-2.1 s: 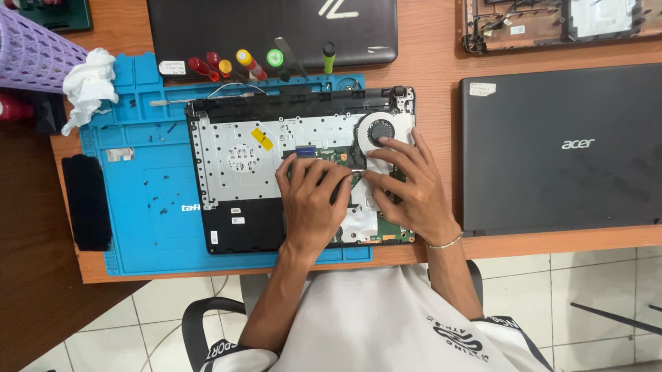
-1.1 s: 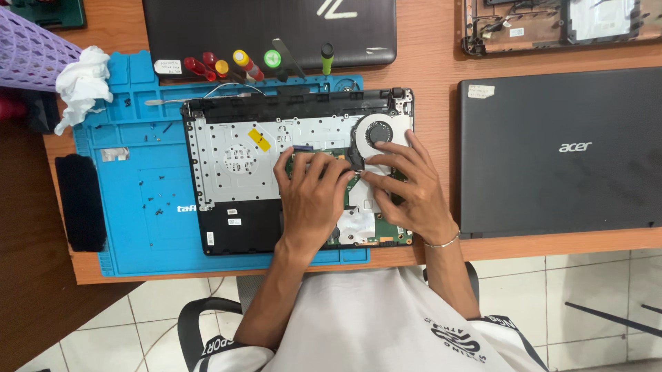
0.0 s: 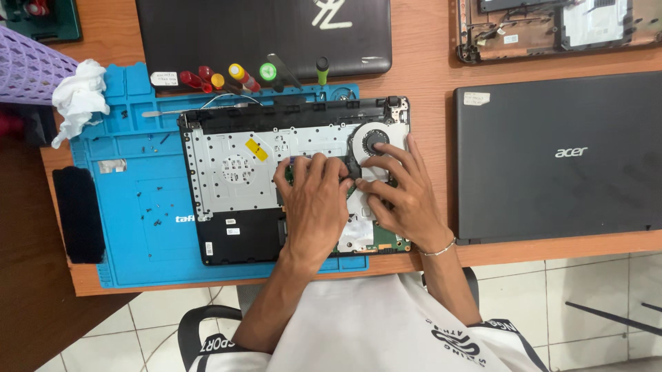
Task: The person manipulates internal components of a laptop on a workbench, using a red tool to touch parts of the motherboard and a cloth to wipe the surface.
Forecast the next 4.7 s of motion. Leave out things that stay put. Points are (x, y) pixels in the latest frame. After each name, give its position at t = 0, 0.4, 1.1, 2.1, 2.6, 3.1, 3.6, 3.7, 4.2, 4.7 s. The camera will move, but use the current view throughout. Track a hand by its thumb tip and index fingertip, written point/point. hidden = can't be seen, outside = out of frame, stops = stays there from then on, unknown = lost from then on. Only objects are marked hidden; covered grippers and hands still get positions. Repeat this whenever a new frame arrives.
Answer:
left hand: (350, 183)/(342, 176) (334, 197)/(342, 173) (340, 207)/(346, 180) (340, 181)/(349, 157) (340, 176)/(347, 164) (333, 166)/(346, 152) (344, 152)/(343, 139) (347, 153)/(345, 139) (349, 154)/(343, 137) (353, 151)/(345, 138)
right hand: (371, 192)/(362, 188) (380, 193)/(362, 184) (379, 195)/(362, 184) (380, 189)/(367, 179) (381, 190)/(367, 179) (382, 190)/(368, 179) (382, 189)/(369, 178) (382, 188)/(370, 178) (383, 185)/(369, 175) (384, 182)/(372, 173)

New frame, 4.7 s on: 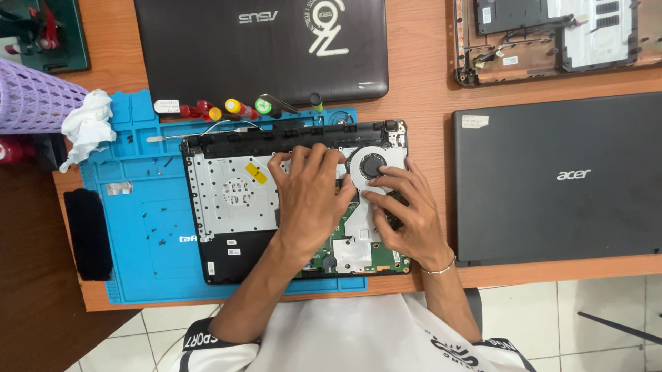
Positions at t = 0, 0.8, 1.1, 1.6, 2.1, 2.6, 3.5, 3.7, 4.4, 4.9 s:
left hand: (348, 177)/(340, 165) (344, 180)/(340, 169) (342, 176)/(352, 153) (360, 166)/(374, 150) (349, 164)/(371, 146) (349, 165)/(371, 143) (340, 209)/(335, 199) (339, 213)/(337, 201) (326, 212)/(336, 210) (322, 216)/(320, 212)
right hand: (380, 207)/(367, 198) (378, 208)/(364, 196) (379, 192)/(376, 172) (378, 192)/(377, 169) (377, 191)/(376, 170) (377, 192)/(376, 170) (362, 214)/(357, 209) (362, 214)/(355, 210) (362, 216)/(354, 211) (358, 221)/(347, 213)

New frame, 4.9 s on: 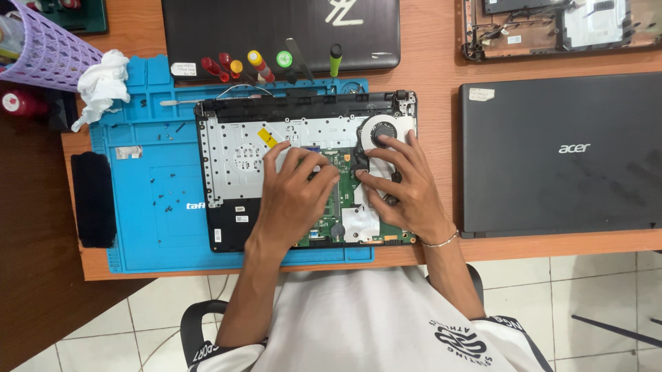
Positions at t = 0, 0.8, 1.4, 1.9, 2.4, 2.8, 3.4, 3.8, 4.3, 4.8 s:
left hand: (335, 180)/(333, 176) (323, 197)/(350, 186) (328, 223)/(334, 210) (303, 214)/(299, 214) (270, 197)/(270, 201) (241, 199)/(240, 202) (216, 205)/(214, 203) (192, 203)/(190, 199) (55, 172)/(53, 161) outside
right hand: (369, 190)/(359, 179) (369, 190)/(353, 175) (366, 204)/(366, 178) (367, 196)/(374, 195) (352, 182)/(353, 181) (319, 180)/(317, 174) (277, 182)/(278, 176) (261, 180)/(255, 166) (147, 169)/(123, 127) (96, 154)/(63, 109)

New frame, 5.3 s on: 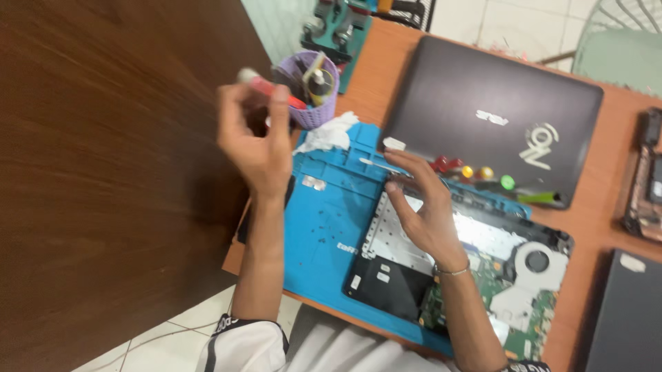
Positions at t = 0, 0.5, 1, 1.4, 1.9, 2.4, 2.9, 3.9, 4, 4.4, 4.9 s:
red toothbrush: (275, 92) (373, 186) (396, 224) (451, 219) (532, 230) (531, 223) (538, 224) (539, 224) (539, 224) (543, 228) (553, 233)
left hand: (279, 90)/(268, 95) (374, 179)/(374, 181) (392, 221)/(413, 202) (444, 218)/(447, 210) (510, 232)/(509, 226) (509, 223)/(519, 219) (515, 226)/(527, 217) (514, 223)/(522, 216) (513, 223)/(521, 217) (521, 228)/(525, 226) (529, 232)/(531, 228)
right hand: (389, 185)/(387, 156) (456, 230)/(460, 213) (484, 265)/(492, 250) (516, 256)/(527, 236) (553, 255)/(591, 232) (554, 254)/(590, 231) (556, 253)/(590, 231) (555, 253)/(591, 230) (555, 253)/(591, 230) (557, 254)/(591, 231) (561, 254)/(592, 232)

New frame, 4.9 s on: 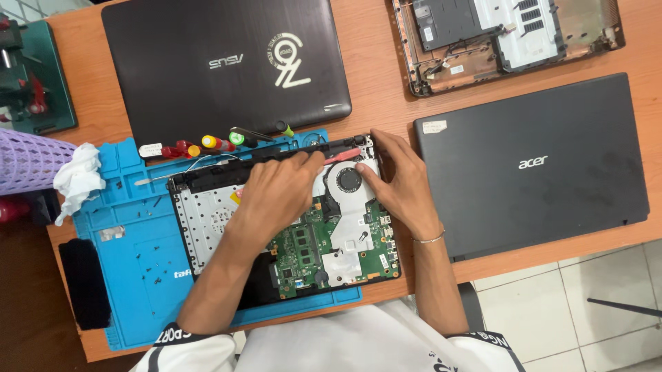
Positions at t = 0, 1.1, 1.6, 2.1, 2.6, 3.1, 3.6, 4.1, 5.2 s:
red toothbrush: (304, 168) (323, 157) (325, 151) (327, 158) (325, 148) (318, 146) (304, 166) (303, 171) (295, 173)
left hand: (308, 169)/(311, 163) (333, 165)/(341, 150) (332, 159)/(336, 151) (337, 164)/(339, 158) (337, 150)/(336, 147) (328, 153)/(328, 140) (311, 167)/(315, 152) (309, 171)/(312, 158) (302, 174)/(306, 168)
right hand: (357, 167)/(372, 127) (361, 172)/(374, 148) stops

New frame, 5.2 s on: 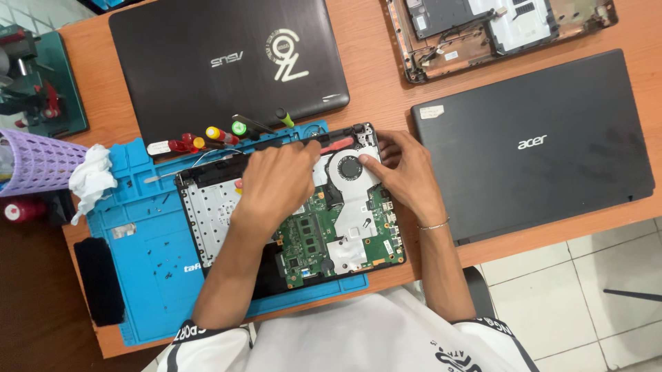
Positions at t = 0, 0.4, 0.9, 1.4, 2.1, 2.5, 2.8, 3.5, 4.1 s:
red toothbrush: (297, 162) (296, 162) (277, 168) (273, 170) (301, 153) (298, 156) (298, 157) (301, 154) (274, 164)
left hand: (303, 162)/(307, 157) (306, 161)/(308, 160) (289, 163)/(289, 166) (280, 170)/(288, 167) (306, 153)/(315, 132) (299, 157)/(305, 146) (300, 157)/(306, 147) (303, 160)/(310, 147) (281, 158)/(290, 151)

